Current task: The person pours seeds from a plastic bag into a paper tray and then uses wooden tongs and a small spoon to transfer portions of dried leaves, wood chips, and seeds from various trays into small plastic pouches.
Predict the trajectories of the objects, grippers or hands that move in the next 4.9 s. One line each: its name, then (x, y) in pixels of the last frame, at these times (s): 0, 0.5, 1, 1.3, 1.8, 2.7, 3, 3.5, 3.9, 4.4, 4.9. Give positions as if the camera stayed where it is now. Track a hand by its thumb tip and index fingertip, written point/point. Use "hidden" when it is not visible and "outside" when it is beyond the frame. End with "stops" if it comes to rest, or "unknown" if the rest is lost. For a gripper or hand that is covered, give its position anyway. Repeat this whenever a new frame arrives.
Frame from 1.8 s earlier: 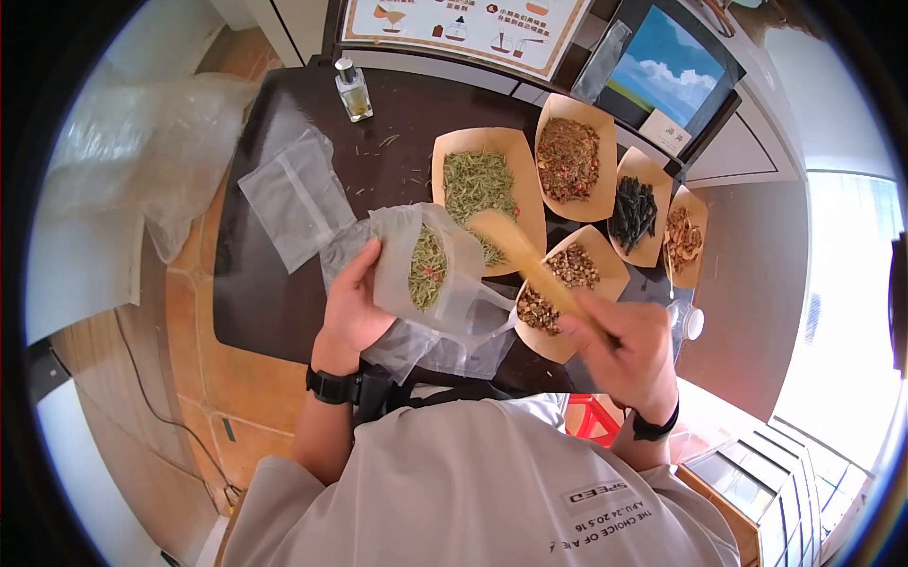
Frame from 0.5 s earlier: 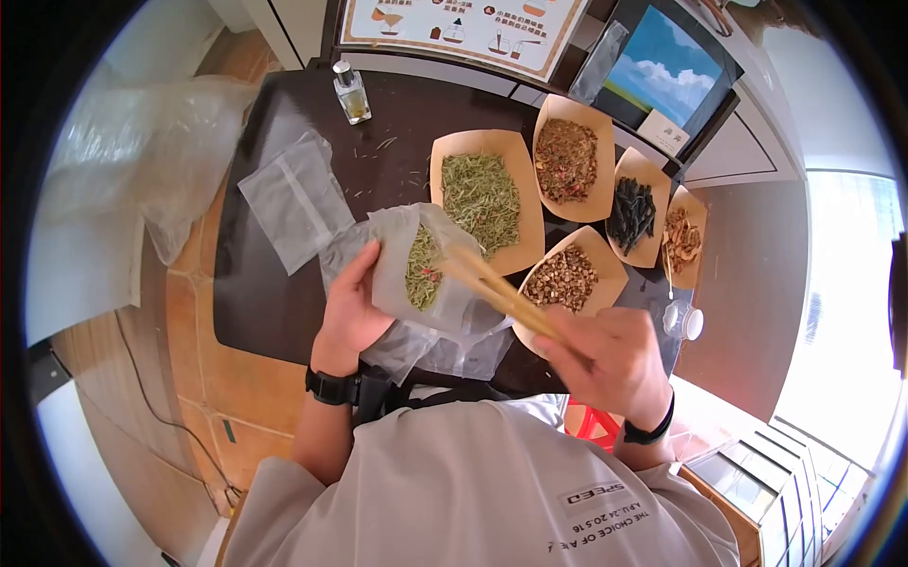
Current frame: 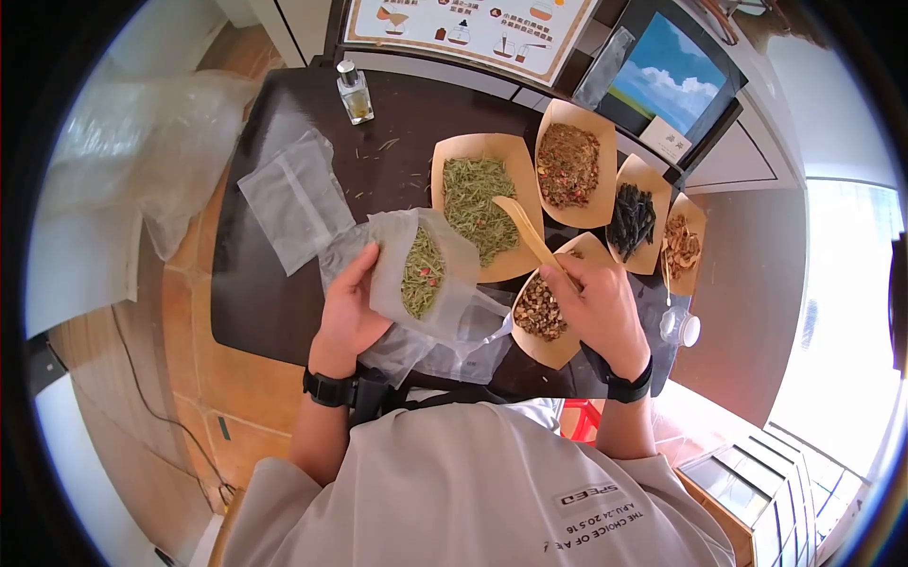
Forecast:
translucent plastic pouch of dried green leaves: (424, 278) (390, 265) (388, 245) (420, 262) (413, 261) (412, 268) (418, 267) stops
wooden tongs: (539, 248) (520, 256) (566, 254) (509, 302) (523, 237) (508, 264) (545, 262) (569, 266) (519, 284) (533, 270) (521, 290)
left hand: (368, 248)/(406, 234) (340, 250)/(380, 222) (336, 241)/(371, 217) (361, 241)/(397, 226) stops
right hand: (549, 270)/(558, 278) (529, 288)/(538, 282) (576, 295)/(584, 292) (529, 342)/(538, 327) (543, 258)/(559, 266) (523, 294)/(530, 286) (556, 299)/(561, 286) (583, 299)/(586, 287) (534, 309)/(544, 313) (550, 305)/(555, 300) (542, 331)/(550, 315)

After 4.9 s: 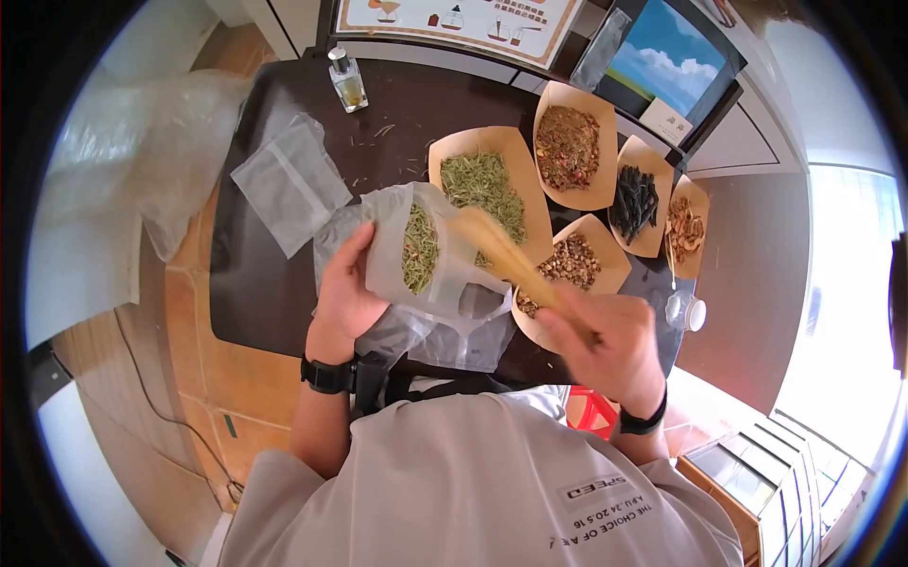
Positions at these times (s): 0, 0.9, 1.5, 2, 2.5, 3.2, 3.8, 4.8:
wooden tongs: (522, 272) (513, 252) (512, 282) (529, 268) (509, 278) (523, 283) (534, 240) (526, 278)
right hand: (545, 315)/(553, 298) (527, 290)/(543, 282) (539, 328)/(547, 313) (551, 297)/(558, 310) (523, 312)/(540, 313) (549, 330)/(555, 309) (551, 268)/(561, 281) (553, 320)/(563, 304)

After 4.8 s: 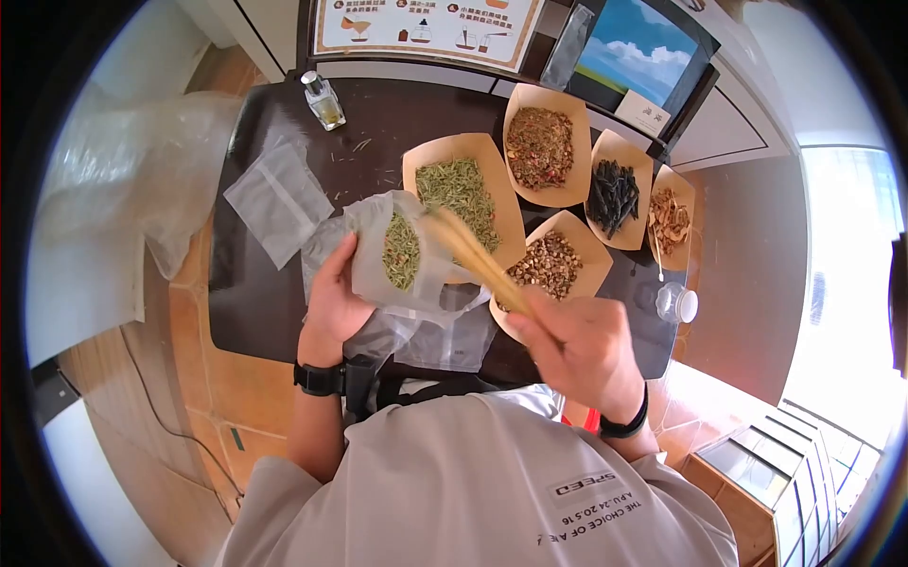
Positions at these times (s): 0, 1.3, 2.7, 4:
wooden tongs: (490, 274) (505, 249) (485, 253) (482, 257)
right hand: (518, 313)/(528, 298) (520, 281)/(534, 279) (507, 281)/(516, 271) (495, 289)/(513, 286)

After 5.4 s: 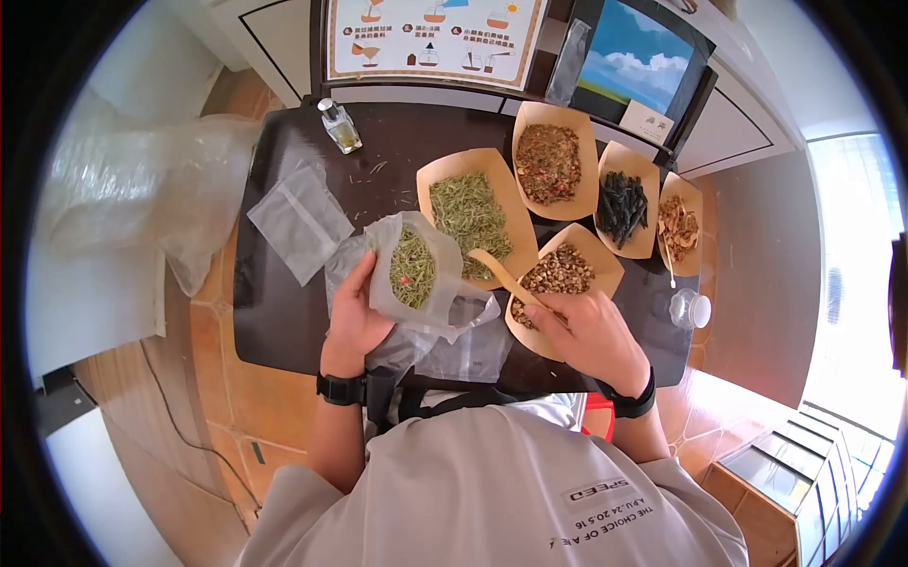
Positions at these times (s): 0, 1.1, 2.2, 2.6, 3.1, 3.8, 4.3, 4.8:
wooden tongs: (515, 288) (484, 299) (515, 262) (479, 304) (522, 283) (533, 263) (520, 281) (503, 263)
right hand: (534, 312)/(546, 322) (514, 333)/(521, 325) (530, 296)/(545, 295) (511, 339)/(523, 328) (540, 307)/(552, 320) (548, 298)/(562, 297) (536, 318)/(544, 309) (518, 284)/(534, 295)

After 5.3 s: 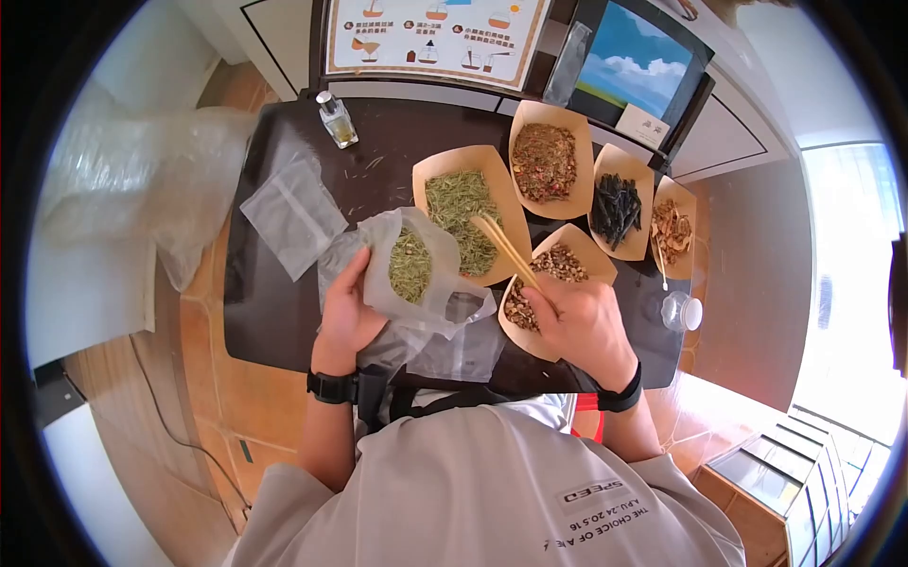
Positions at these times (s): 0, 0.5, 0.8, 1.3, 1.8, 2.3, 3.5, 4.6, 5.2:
translucent plastic pouch of dried green leaves: (413, 271) (415, 270) (412, 273) (411, 272) (415, 269) (415, 272) (426, 268) (351, 242) (382, 203)
wooden tongs: (514, 257) (500, 292) (523, 275) (493, 277) (525, 274) (536, 255) (516, 316) (575, 356) (575, 356)
left hand: (361, 252)/(396, 237) (358, 253)/(391, 238) (359, 252)/(394, 237) (358, 252)/(393, 236) (360, 251)/(395, 237) (362, 251)/(394, 237) (368, 249)/(400, 237) (312, 226)/(415, 209) (343, 188)/(403, 176)
right hand: (531, 293)/(541, 296) (520, 331)/(529, 323) (539, 301)/(548, 311) (503, 305)/(522, 308) (539, 309)/(558, 313) (551, 278)/(560, 288) (538, 348)/(553, 350) (507, 302)/(505, 281) (536, 247)/(550, 252)

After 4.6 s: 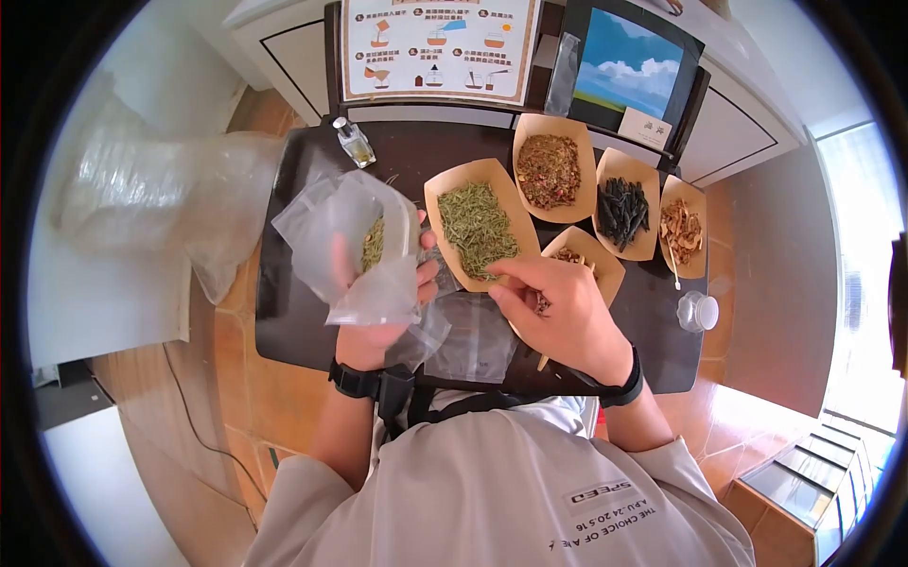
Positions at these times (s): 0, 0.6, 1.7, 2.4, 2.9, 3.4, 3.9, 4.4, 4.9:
translucent plastic pouch of dried green leaves: (363, 245) (392, 213) (357, 278) (416, 257) (432, 259) (432, 247) (431, 214) (420, 199) (422, 199)
large brown paper tray for green leaves: (481, 224) (483, 225) (498, 225) (542, 256) (523, 219) (500, 187) (405, 190) (353, 189) (395, 160)
left hand: (330, 232)/(419, 216) (357, 200)/(409, 188) (303, 280)/(346, 253) (360, 233)/(407, 228) (384, 237)/(423, 232) (381, 233)/(420, 221) (378, 220)/(409, 190) (364, 215)/(389, 176) (364, 212)/(392, 175)
right hand: (501, 295)/(499, 275) (540, 249)/(554, 253) (566, 219)/(562, 214) (613, 195)/(609, 190) (522, 127)/(554, 138) (531, 134)/(543, 123) (463, 184)/(467, 168) (461, 211)/(320, 158) (556, 214)/(462, 136)

